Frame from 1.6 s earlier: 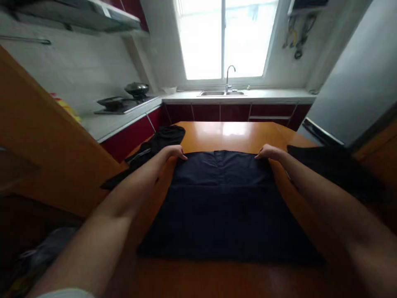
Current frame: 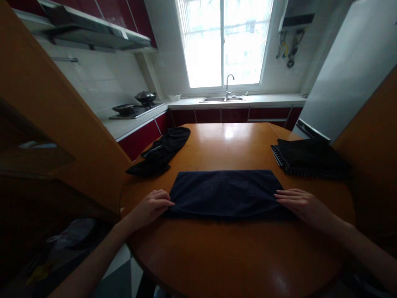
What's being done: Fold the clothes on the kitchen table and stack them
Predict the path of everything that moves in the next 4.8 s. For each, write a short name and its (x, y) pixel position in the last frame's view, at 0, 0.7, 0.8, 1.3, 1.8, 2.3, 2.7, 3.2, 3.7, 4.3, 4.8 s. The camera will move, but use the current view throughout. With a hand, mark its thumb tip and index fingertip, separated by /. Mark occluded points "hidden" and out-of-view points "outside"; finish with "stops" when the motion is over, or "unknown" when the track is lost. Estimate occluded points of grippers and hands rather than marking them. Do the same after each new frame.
left hand: (169, 207)/(173, 208) (228, 183)/(228, 171) (227, 183)/(224, 170) (188, 176)/(185, 168) (229, 207)/(232, 187) (229, 212)/(232, 190) (228, 189)/(230, 177) (228, 189)/(231, 177) (219, 227)/(220, 210) (217, 226)/(221, 217) (216, 225)/(221, 218)
right hand: (286, 206)/(276, 205) (228, 179)/(230, 169) (232, 179)/(235, 169) (254, 177)/(259, 168) (233, 195)/(229, 179) (231, 202)/(227, 185) (231, 202)/(228, 185) (231, 202)/(227, 184) (230, 217)/(232, 213) (231, 221)/(229, 218) (230, 222)/(226, 217)

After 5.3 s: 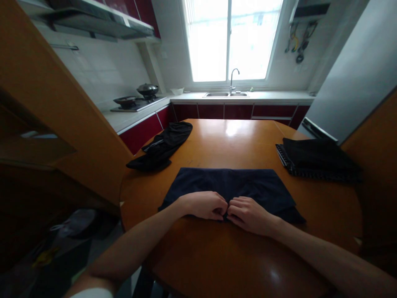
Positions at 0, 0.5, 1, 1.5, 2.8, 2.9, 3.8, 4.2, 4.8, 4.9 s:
left hand: (220, 220)/(220, 219) (216, 223)/(217, 221) (216, 222)/(219, 221) (217, 222)/(219, 221) (227, 186)/(230, 174) stops
right hand: (228, 217)/(231, 219) (231, 222)/(229, 220) (232, 220)/(231, 219) (231, 221)/(233, 218) (242, 186)/(246, 172) (249, 182)/(254, 171) (274, 178)/(276, 181) (269, 179)/(269, 179) (273, 180)/(269, 175) (275, 175)/(269, 167)

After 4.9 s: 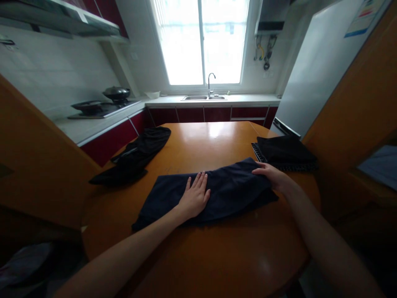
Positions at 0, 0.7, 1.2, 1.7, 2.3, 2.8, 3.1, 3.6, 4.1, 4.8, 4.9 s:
navy blue skirt: (208, 195) (215, 186) (205, 187) (193, 192) (190, 187) (189, 192) (190, 192) (191, 192) (187, 189) stops
left hand: (208, 190)/(208, 175) (219, 180)/(218, 168) (199, 160)/(204, 157) (182, 170)/(180, 160) (175, 178)/(177, 166) (173, 183)/(175, 172) (178, 172)/(179, 163) (190, 179)/(187, 168) (187, 178)/(185, 168) unknown
right hand: (251, 173)/(246, 166) (252, 154)/(250, 148) (206, 151)/(207, 149) (179, 162)/(177, 166) (207, 160)/(207, 165) (203, 165)/(204, 168) (203, 165)/(204, 168) (203, 165)/(204, 168) (208, 164)/(205, 163) (212, 207)/(192, 203) (212, 210)/(191, 207)

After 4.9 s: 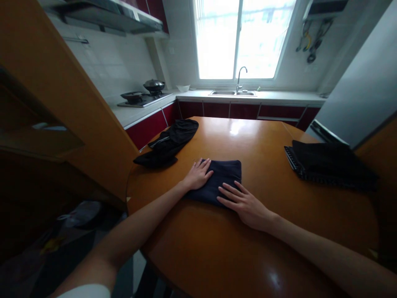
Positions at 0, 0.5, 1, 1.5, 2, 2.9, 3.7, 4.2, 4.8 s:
navy blue skirt: (216, 182) (216, 182) (216, 182) (216, 182) (216, 182) (216, 182) (215, 184) (216, 178) (290, 166)
left hand: (213, 171)/(211, 161) (229, 183)/(229, 169) (232, 196)/(233, 176) (245, 215)/(254, 203) (246, 229)/(263, 222) (207, 161)/(208, 157) (203, 172)/(197, 173) (207, 166)/(205, 163) (261, 159)/(260, 147)
right hand: (238, 207)/(217, 199) (233, 173)/(226, 163) (232, 162)/(229, 159) (236, 159)/(233, 159) (237, 158)/(235, 162) (237, 161)/(234, 158) (233, 171)/(238, 175) (234, 166)/(236, 166) (313, 157)/(313, 154)

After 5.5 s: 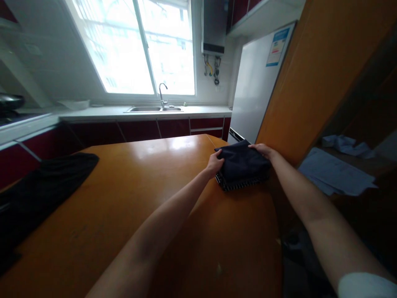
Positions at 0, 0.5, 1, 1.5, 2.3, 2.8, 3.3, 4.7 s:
black garment with white stripes: (34, 195) (34, 195) (34, 195) (34, 195) (34, 195) (34, 195) (34, 195) outside
right hand: (247, 147)/(248, 150) (245, 147)/(247, 148) (243, 146)/(245, 142) (238, 146)/(240, 143) (171, 193)/(172, 183) (168, 205)/(167, 198) (172, 205)/(171, 198) (172, 205)/(169, 199)

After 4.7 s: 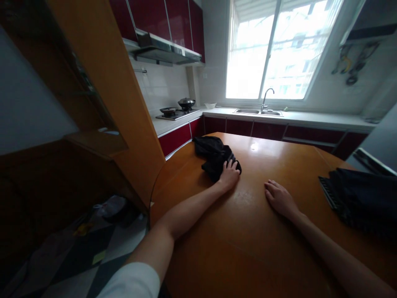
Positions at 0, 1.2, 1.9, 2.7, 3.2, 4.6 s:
black garment with white stripes: (217, 158) (228, 172) (214, 169) (251, 171) (248, 187) (237, 192)
left hand: (236, 172)/(238, 173) (214, 158)/(210, 160) (205, 149)/(206, 146) (247, 169)/(248, 162) (234, 187)/(233, 185) (237, 166)/(237, 164)
right hand: (267, 191)/(264, 185) (261, 189)/(258, 185) (248, 197)/(241, 195) (273, 183)/(270, 178) (267, 183)/(266, 187) (299, 177)/(294, 173)

